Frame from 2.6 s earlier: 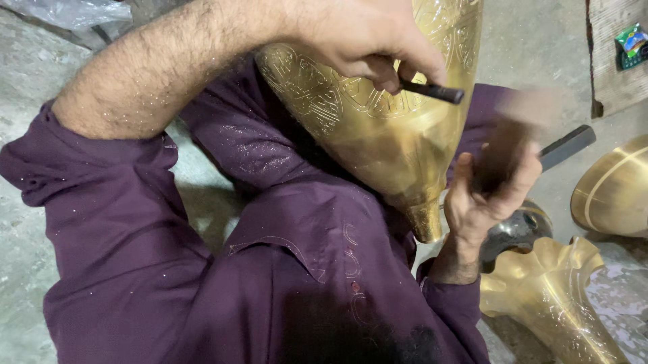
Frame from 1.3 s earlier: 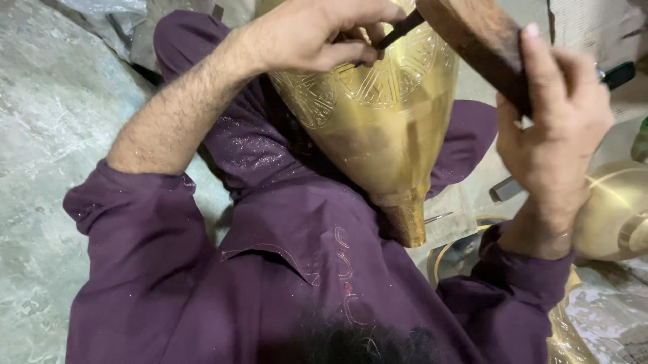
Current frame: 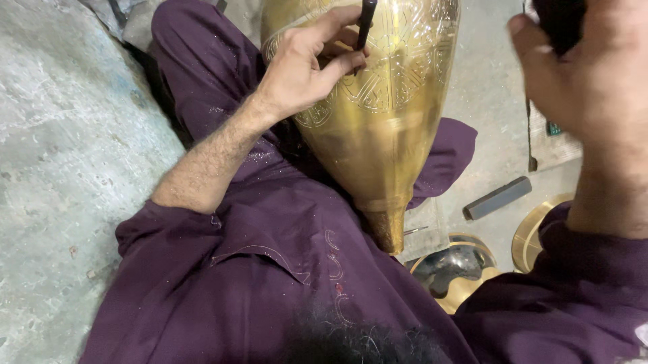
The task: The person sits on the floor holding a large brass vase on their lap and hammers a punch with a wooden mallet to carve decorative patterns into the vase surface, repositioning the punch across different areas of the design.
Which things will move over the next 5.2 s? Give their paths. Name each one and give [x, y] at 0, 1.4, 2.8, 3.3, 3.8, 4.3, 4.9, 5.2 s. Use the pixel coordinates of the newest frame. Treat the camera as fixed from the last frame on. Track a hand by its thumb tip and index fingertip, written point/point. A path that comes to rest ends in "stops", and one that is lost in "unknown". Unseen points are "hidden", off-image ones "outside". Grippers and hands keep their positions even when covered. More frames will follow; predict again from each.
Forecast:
large engraved brass vase: [367, 86] [376, 81] [382, 90] [376, 82] [373, 79] [370, 86] [366, 85] [366, 78]
flat wooden mallet: [562, 25] [532, 114] [469, 156] [470, 130] [599, 63] [564, 50] [562, 35] [525, 22]
dark metal punch: [363, 30] [413, 70] [427, 122] [434, 19] [436, 13] [411, 31] [411, 26] [402, 22]
left hand: [357, 55]/[365, 10] [391, 83]/[428, 58] [398, 113]/[435, 125] [418, 41]/outside [422, 34]/outside [401, 53]/[418, 9] [398, 49]/[418, 12] [395, 46]/[409, 3]
right hand: [528, 44]/outside [497, 138]/[547, 108] [450, 171]/[491, 157] [461, 160]/[496, 123] [542, 92]/[632, 35] [543, 85]/[564, 28] [540, 72]/[558, 16] [550, 50]/outside

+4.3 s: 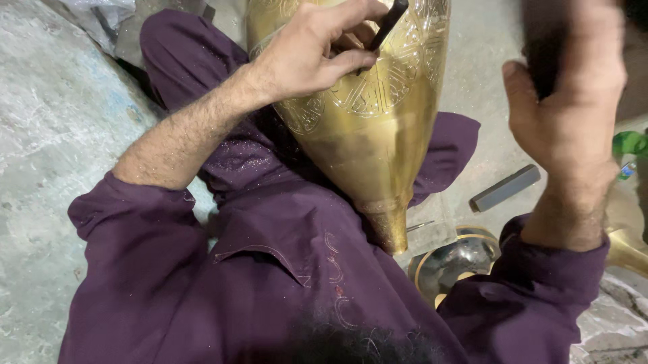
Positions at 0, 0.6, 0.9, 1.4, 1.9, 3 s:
large engraved brass vase: [354, 86] [350, 86] [350, 78] [356, 67] [350, 73] [347, 81]
flat wooden mallet: [547, 45] [544, 28] [502, 17] [587, 9] [480, 51] [439, 204]
dark metal punch: [383, 32] [381, 29] [371, 24] [344, 3] [374, 12] hidden
left hand: [374, 56]/[387, 9] [370, 53]/[387, 12] [367, 50]/[377, 3] [347, 19]/outside [378, 26]/outside [123, 34]/[151, 39]
right hand: [528, 82]/[542, 23] [524, 68]/[536, 9] [533, 44]/outside [555, 49]/outside [490, 89]/[498, 23] [419, 185]/[433, 182]

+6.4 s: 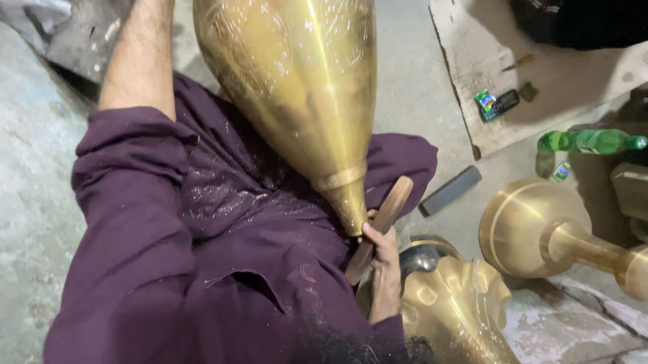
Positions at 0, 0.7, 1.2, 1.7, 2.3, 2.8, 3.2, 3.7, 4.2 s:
large engraved brass vase: [294, 56] [308, 91] [308, 91] [309, 98] [307, 99] [307, 101] [308, 104] [308, 101] [311, 99]
flat wooden mallet: [380, 227] [385, 252] [430, 166] [407, 120] [467, 81] [451, 68] [457, 64] [420, 89] [441, 120]
dark metal punch: hidden hidden [331, 28] [360, 53] [357, 53] [349, 55] [349, 58] [361, 70] [371, 84]
right hand: [359, 212]/[364, 198] [358, 259]/[369, 239] [383, 155]/[401, 148] [398, 139]/[415, 124] [439, 105]/[460, 94] [439, 92]/[457, 70] [436, 90]/[453, 67] [418, 107]/[438, 96] [404, 132]/[425, 137]

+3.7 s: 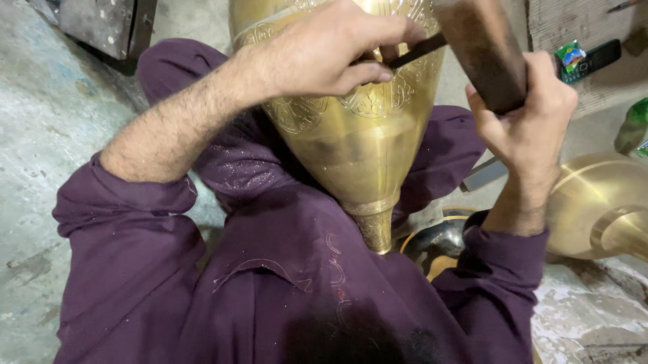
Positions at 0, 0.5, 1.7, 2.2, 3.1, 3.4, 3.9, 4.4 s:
large engraved brass vase: [342, 76] [346, 74] [350, 64] [347, 70] [342, 76] [342, 76] [341, 66] [342, 68]
flat wooden mallet: [491, 66] [512, 103] [475, 146] [513, 159] [572, 105] [588, 96] [550, 71] [525, 39]
dark metal punch: [413, 56] [425, 75] [426, 109] [424, 104] [403, 71] [411, 71] [413, 57] [395, 36]
left hand: [391, 80]/[420, 38] [394, 93]/[427, 67] [386, 113]/[443, 116] [383, 107]/[440, 108] [375, 90]/[419, 62] [387, 90]/[431, 61] [392, 82]/[443, 49] [374, 64]/[412, 13]
right hand: [484, 91]/[516, 78] [460, 115]/[487, 122] [445, 142]/[468, 146] [451, 145]/[479, 146] [480, 125]/[504, 126] [502, 118]/[539, 100] [492, 88]/[521, 85] [505, 53]/[553, 34]

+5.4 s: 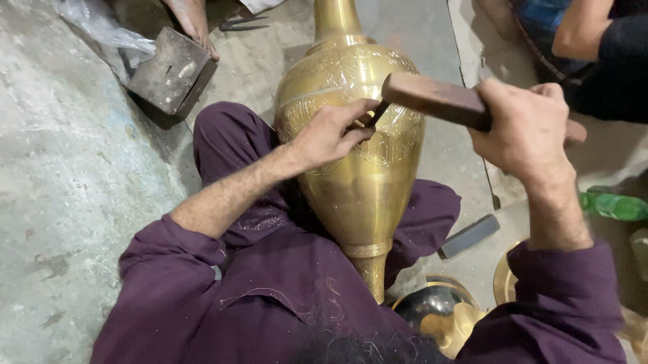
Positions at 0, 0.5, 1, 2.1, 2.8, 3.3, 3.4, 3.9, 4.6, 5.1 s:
flat wooden mallet: [471, 108] [465, 86] [512, 159] [474, 144] [471, 103] [470, 100] [474, 112] [439, 182] [434, 178] [458, 199]
dark metal punch: [375, 116] [364, 113] [386, 114] [394, 129] [368, 123] [333, 111] [325, 110] [394, 142] [287, 118] [194, 127]
left hand: [371, 132]/[380, 102] [368, 127]/[371, 97] [377, 132]/[390, 102] [381, 142]/[405, 118] [361, 140]/[369, 111] [341, 128]/[337, 104] [336, 128]/[330, 104] [393, 155]/[392, 133] [307, 120]/[304, 110] [191, 109]/[200, 115]
right hand: [459, 115]/[483, 98] [459, 102]/[484, 85] [458, 165]/[476, 150] [460, 157]/[478, 156] [476, 126]/[498, 115] [478, 117]/[495, 102] [470, 132]/[491, 117] [415, 188]/[421, 185] [413, 184]/[419, 180] [440, 206]/[458, 194]

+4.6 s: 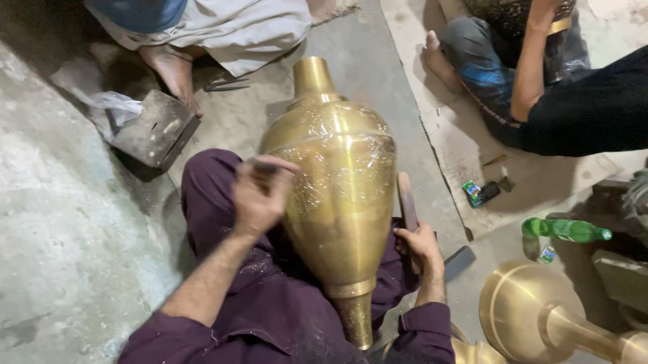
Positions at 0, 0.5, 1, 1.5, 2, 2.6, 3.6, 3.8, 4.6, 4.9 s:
flat wooden mallet: [409, 217] [433, 236] [422, 250] [426, 241] [437, 219] [424, 157] [412, 148] [419, 152] [422, 186] [454, 208]
dark metal punch: [267, 169] [175, 180] [164, 161] [242, 156] [346, 170] [335, 176] [338, 174] [342, 170] [372, 180] [378, 187]
left hand: [287, 170]/[283, 161] [173, 164]/[182, 169] [168, 136]/[175, 140] [246, 159]/[244, 143] [346, 182]/[345, 161] [341, 187]/[330, 163] [339, 185]/[335, 159] [341, 184]/[340, 154] [360, 191]/[384, 167] [364, 197]/[391, 178]
right hand: [390, 225]/[396, 220] [418, 244]/[433, 232] [402, 254]/[412, 244] [418, 258]/[438, 243] [419, 238]/[437, 229] [427, 167]/[439, 152] [428, 155]/[434, 145] [426, 157]/[433, 145] [423, 197]/[437, 192] [421, 212]/[436, 205]

